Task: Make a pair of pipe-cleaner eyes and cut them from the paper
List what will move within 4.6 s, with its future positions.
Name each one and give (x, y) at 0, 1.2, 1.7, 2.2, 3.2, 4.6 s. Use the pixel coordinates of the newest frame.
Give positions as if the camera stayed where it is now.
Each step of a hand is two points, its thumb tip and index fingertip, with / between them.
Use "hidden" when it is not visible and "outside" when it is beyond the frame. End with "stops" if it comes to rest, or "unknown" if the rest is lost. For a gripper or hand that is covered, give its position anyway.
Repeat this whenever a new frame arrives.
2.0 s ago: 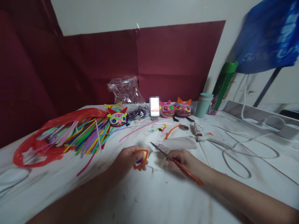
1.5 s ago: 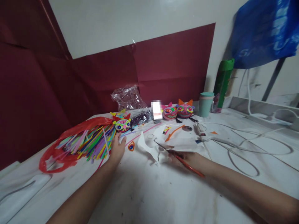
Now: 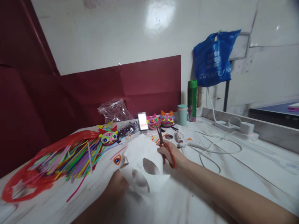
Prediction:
orange-handled scissors: (164, 147) (161, 150) (163, 148) (165, 147) (162, 148) (157, 161)
orange pipe-cleaner eye with blue pupil: hidden (141, 167) (143, 163) hidden hidden (148, 172)
white paper sheet with cut-out holes: (144, 163) (141, 172) (142, 161) (140, 161) (136, 162) (137, 166)
left hand: (135, 176)/(135, 169) (127, 156)/(132, 157) (140, 167)/(136, 168) unknown
right hand: (158, 151)/(159, 146) (152, 154)/(157, 150) (154, 152)/(159, 147) (155, 145)/(159, 145) (157, 148)/(159, 145) (150, 166)/(151, 159)

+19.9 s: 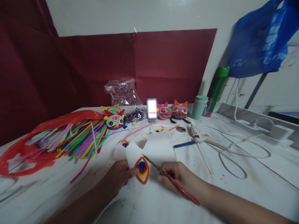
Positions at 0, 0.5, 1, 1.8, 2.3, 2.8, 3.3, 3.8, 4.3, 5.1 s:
orange-handled scissors: (169, 177) (173, 169) (188, 153) (184, 160) (181, 166) (181, 165) (180, 164) stops
orange pipe-cleaner eye with blue pupil: (143, 170) (147, 155) (166, 130) (154, 140) (154, 148) (154, 149) (151, 147) (149, 146) (147, 146) (148, 149)
white paper sheet with cut-out holes: (147, 162) (143, 151) (168, 130) (163, 133) (148, 138) (159, 141) (157, 139) (150, 139) (148, 136) (151, 138)
left hand: (142, 169)/(142, 172) (128, 150)/(130, 155) (157, 183)/(153, 189) (156, 145)/(151, 150) (157, 151)/(149, 145) (158, 152)/(150, 146) (153, 149)/(146, 143) (149, 146)/(146, 139) (147, 145)/(147, 146) (147, 147)/(146, 154)
right hand: (156, 183)/(169, 182) (159, 169)/(170, 174) (173, 146)/(180, 157) (170, 156)/(174, 164) (168, 162)/(169, 169) (168, 161)/(172, 169) (166, 163)/(175, 168) (165, 163)/(175, 166) (165, 166)/(176, 169) (166, 167)/(178, 169)

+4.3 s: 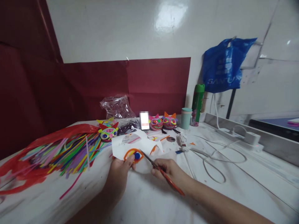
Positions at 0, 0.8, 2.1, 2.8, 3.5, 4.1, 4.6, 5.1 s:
orange-handled scissors: (160, 170) (161, 170) (161, 173) (161, 173) (162, 174) stops
orange pipe-cleaner eye with blue pupil: (134, 156) (135, 158) (137, 162) (139, 165) (139, 166) (139, 169) (139, 167) (139, 167)
white paper sheet with cut-out holes: (135, 146) (138, 149) (140, 151) (144, 151) (144, 152) (144, 155) (143, 153) (143, 153)
left hand: (134, 155)/(135, 156) (135, 156)/(134, 163) (137, 158)/(139, 161) (140, 160)/(142, 157) (140, 161)/(144, 162) (142, 165)/(144, 169) (141, 162)/(141, 167) (140, 162)/(141, 164)
right hand: (150, 173)/(159, 176) (150, 173)/(161, 175) (151, 176)/(160, 177) (152, 178)/(159, 178) (152, 180)/(161, 179) (154, 179)/(162, 180) (155, 182)/(159, 181) (153, 181)/(158, 182)

